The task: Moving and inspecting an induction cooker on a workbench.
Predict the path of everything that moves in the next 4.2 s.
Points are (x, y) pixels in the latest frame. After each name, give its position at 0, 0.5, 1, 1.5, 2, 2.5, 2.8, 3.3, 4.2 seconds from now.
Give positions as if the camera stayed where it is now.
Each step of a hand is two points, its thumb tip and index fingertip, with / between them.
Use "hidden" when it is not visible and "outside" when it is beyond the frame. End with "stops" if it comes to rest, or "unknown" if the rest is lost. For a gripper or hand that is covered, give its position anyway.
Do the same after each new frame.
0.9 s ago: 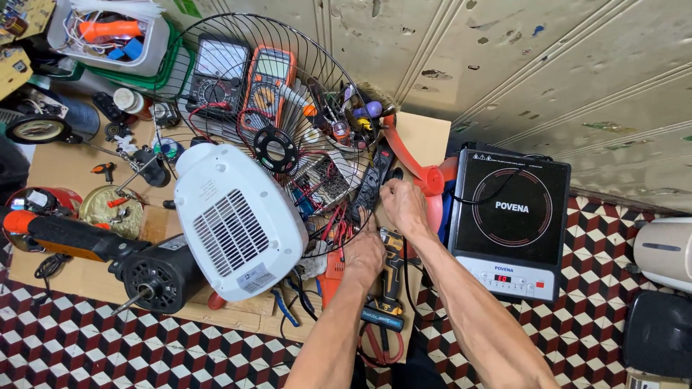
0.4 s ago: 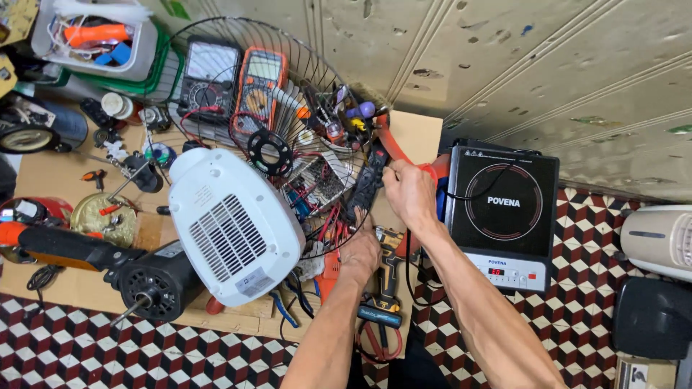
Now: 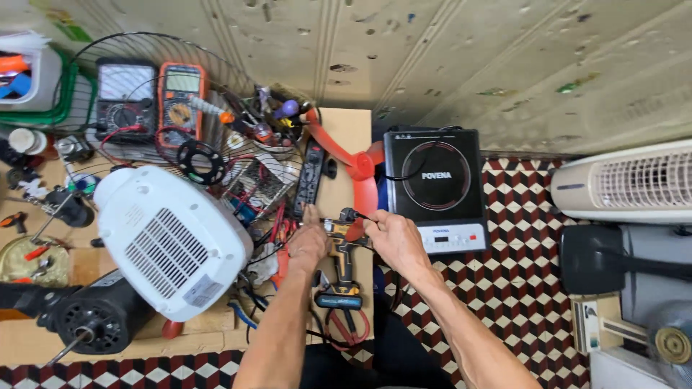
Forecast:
black power cord with plug: (355, 216) (471, 245) (472, 231) (463, 199) (455, 223) (460, 206) (448, 195) (440, 203) (418, 220)
left hand: (318, 229)/(307, 207) (411, 296)/(412, 262) (426, 281)/(422, 271) (422, 227)/(414, 221) (415, 224)/(415, 224) (441, 251)/(432, 234) (414, 281)/(403, 266) (385, 293)/(377, 280) (351, 313)/(361, 300)
right hand: (368, 221)/(368, 218) (480, 210)/(466, 206) (562, 204)/(549, 202) (528, 230)/(517, 227) (485, 248)/(476, 240) (473, 219)/(478, 194) (447, 211)/(463, 185) (429, 218)/(433, 227) (445, 229)/(449, 208)

